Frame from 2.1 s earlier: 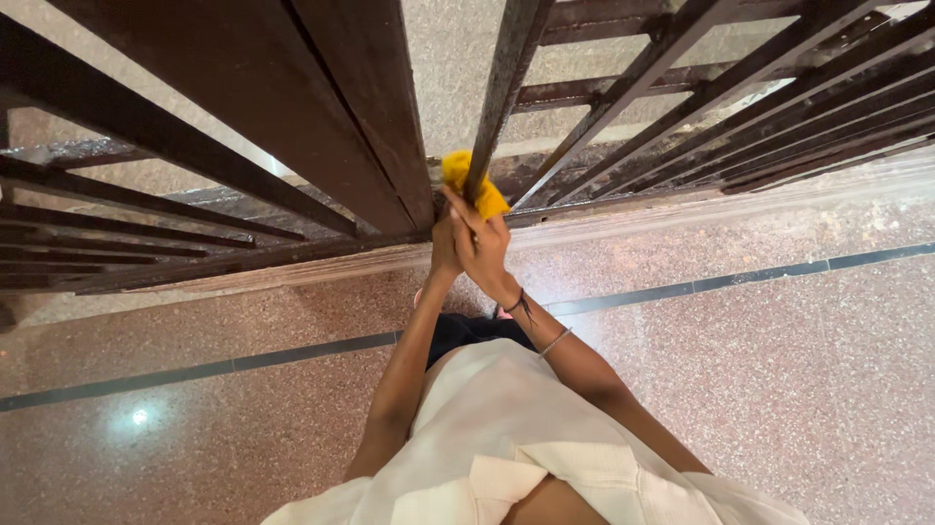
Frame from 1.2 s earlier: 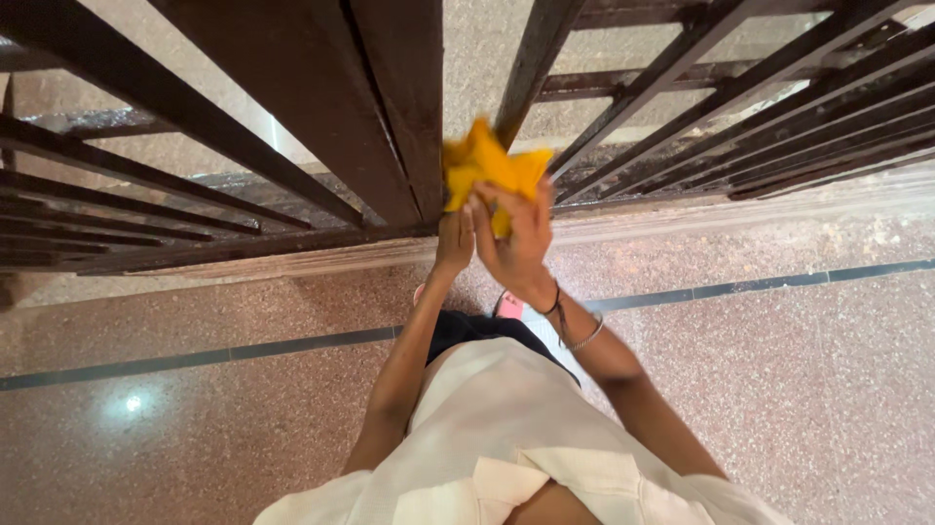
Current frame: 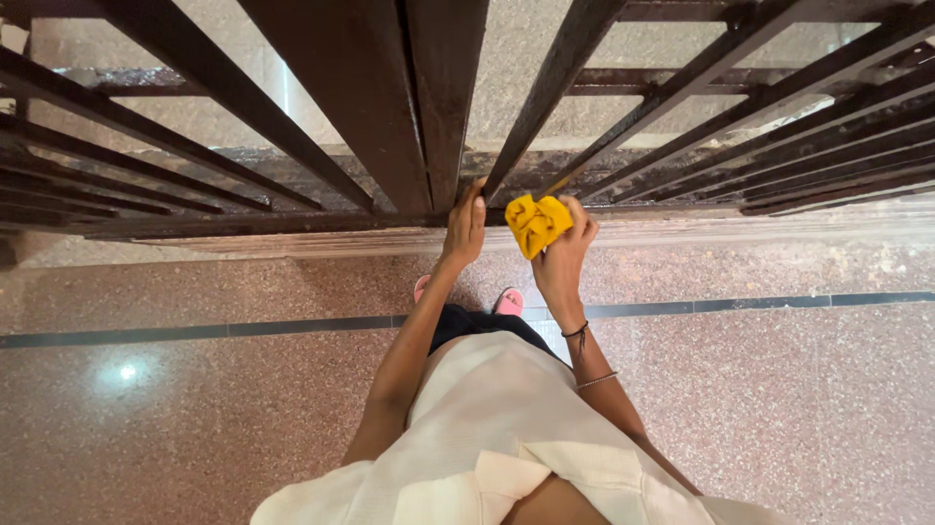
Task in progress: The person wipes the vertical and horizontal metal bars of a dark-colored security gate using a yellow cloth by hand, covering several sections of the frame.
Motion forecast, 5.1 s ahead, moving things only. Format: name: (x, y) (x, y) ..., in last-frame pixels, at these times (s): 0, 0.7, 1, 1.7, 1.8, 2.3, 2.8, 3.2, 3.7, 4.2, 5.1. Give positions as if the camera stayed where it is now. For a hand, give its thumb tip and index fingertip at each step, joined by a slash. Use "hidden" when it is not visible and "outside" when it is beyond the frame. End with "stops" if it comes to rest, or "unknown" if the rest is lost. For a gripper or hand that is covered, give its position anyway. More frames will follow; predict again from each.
yellow cloth: (536, 223) (547, 216) (551, 209) (637, 138) (570, 150) (668, 194) (584, 188) (627, 208) (842, 99) (628, 180) (922, 101)
right hand: (537, 236)/(547, 211) (534, 224)/(534, 217) (539, 222)/(553, 210) (585, 144)/(652, 121) (546, 155)/(581, 144) (657, 206)/(688, 195) (573, 207)/(581, 196) (628, 223)/(628, 230) (850, 94)/(895, 83) (611, 184)/(638, 167) (889, 98)/(934, 98)

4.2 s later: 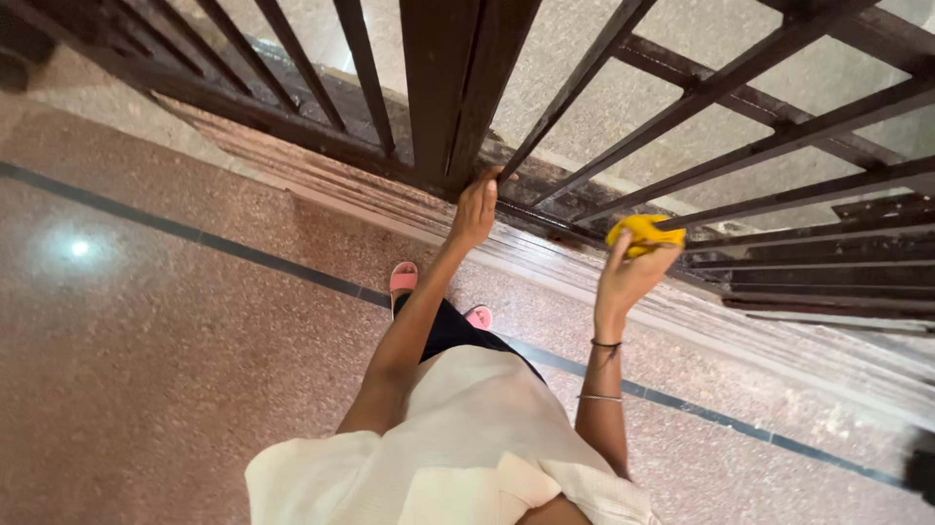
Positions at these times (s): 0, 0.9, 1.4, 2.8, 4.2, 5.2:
yellow cloth: (644, 235) (926, 265) (694, 256) hidden (707, 283) (656, 264)
left hand: (491, 180)/(510, 177) (506, 175)/(523, 175) (505, 177)/(524, 175) (511, 174)/(528, 171) (510, 171)/(526, 168) (507, 168)/(526, 164)
right hand: (627, 231)/(658, 227) (901, 251)/outside (684, 260)/(710, 260) outside (701, 292)/(709, 281) (651, 284)/(662, 272)

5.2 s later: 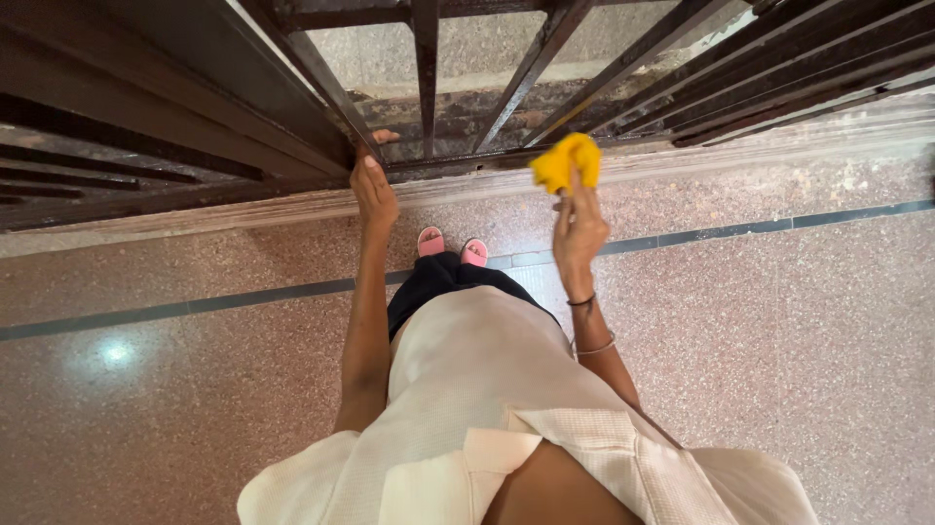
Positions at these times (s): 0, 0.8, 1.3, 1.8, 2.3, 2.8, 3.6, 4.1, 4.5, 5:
yellow cloth: (567, 162) (552, 125) (494, 115) (462, 181) (451, 139) (409, 198) (419, 146) (420, 190) (423, 190) (514, 207)
left hand: (365, 154)/(388, 135) (367, 153)/(391, 136) (366, 150)/(387, 133) (361, 156)/(383, 134) (360, 154)/(378, 132) (366, 151)/(386, 135) (378, 151)/(388, 118) (348, 162)/(366, 103) (349, 153)/(389, 114) (358, 157)/(387, 131)
right hand: (572, 184)/(577, 167) (536, 170)/(546, 126) (487, 154)/(494, 105) (471, 212)/(467, 174) (441, 176)/(442, 134) (432, 212)/(406, 181) (434, 194)/(414, 141) (442, 222)/(415, 179) (436, 196)/(436, 179) (507, 204)/(513, 194)

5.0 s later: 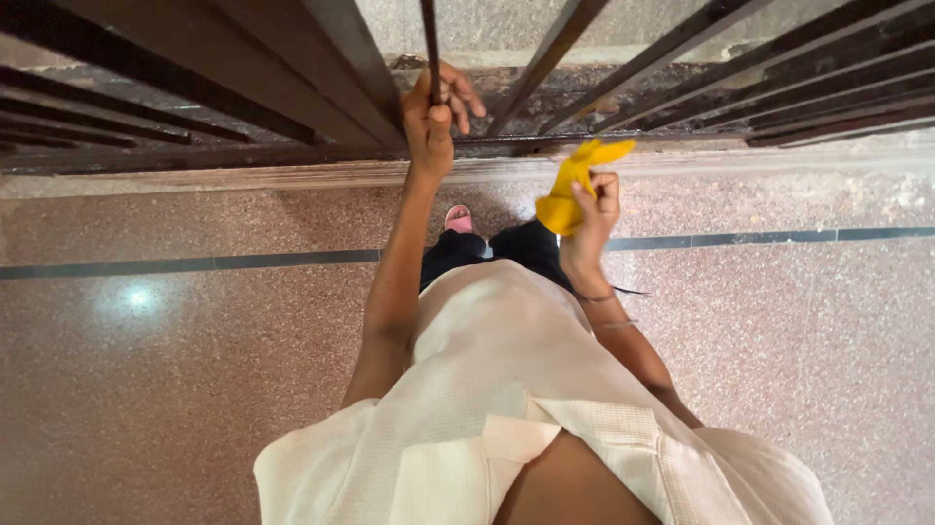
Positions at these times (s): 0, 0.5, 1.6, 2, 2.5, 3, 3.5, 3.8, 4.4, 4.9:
yellow cloth: (574, 187) (488, 91) (707, 81) (572, 60) (585, 63) (661, 84) (476, 161) (519, 157) (758, 173) (850, 92)
left hand: (439, 115)/(465, 93) (449, 116)/(465, 93) (443, 118)/(461, 91) (447, 113)/(465, 91) (448, 120)/(467, 91) (450, 122)/(471, 92) (459, 121)/(474, 90) (457, 130)/(475, 101) (449, 130)/(464, 103) (444, 125)/(462, 99)
right hand: (568, 184)/(574, 174) (451, 169)/(463, 156) (628, 98)/(673, 74) (509, 107)/(527, 66) (555, 112)/(570, 77) (620, 127)/(643, 101) (497, 163)/(467, 158) (533, 150)/(519, 147) (770, 190)/(762, 159) (858, 93)/(918, 77)

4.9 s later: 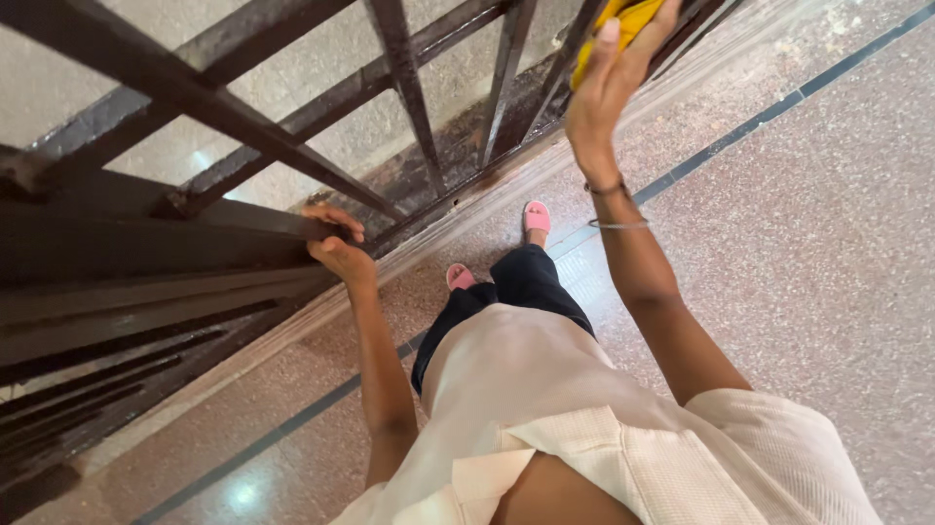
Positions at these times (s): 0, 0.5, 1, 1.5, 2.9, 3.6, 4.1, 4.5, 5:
yellow cloth: (617, 32) (556, 95) outside (569, 135) (537, 161) (463, 112) (463, 182) (429, 204) (409, 135)
left hand: (326, 250)/(339, 216) (325, 252)/(339, 220) (327, 277)/(329, 242) (334, 291)/(329, 251) (326, 279)/(324, 230) (329, 274)/(344, 237) (335, 270)/(347, 234) (340, 268)/(347, 231) (346, 264)/(351, 222)
right hand: (618, 33)/outside (558, 103)/(575, 80) (685, 77)/(781, 22) (527, 177)/(536, 146) (528, 184)/(541, 154) (495, 120)/(513, 28) (486, 183)/(484, 164) (442, 217)/(444, 183) (422, 149)/(453, 111)

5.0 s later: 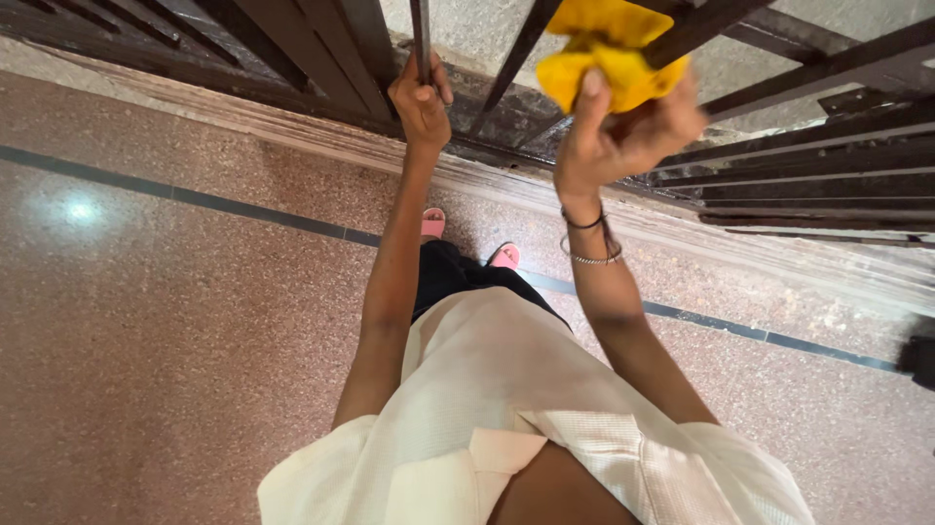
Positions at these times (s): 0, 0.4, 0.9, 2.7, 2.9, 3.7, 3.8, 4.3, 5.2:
yellow cloth: (611, 55) (504, 131) (434, 159) (471, 23) (466, 46) (453, 99) (458, 66) (486, 15) (469, 99)
left hand: (418, 100)/(446, 74) (414, 110)/(399, 82) (457, 180)/(439, 158) (479, 21)/outside unknown
right hand: (603, 79)/(667, 76) (517, 159)/(536, 141) (585, 207)/(592, 193) (710, 148)/(685, 134) (711, 151)/(687, 139) (714, 144)/(689, 136) (714, 144)/(687, 138) (720, 135)/(695, 134) (717, 134)/(692, 128)

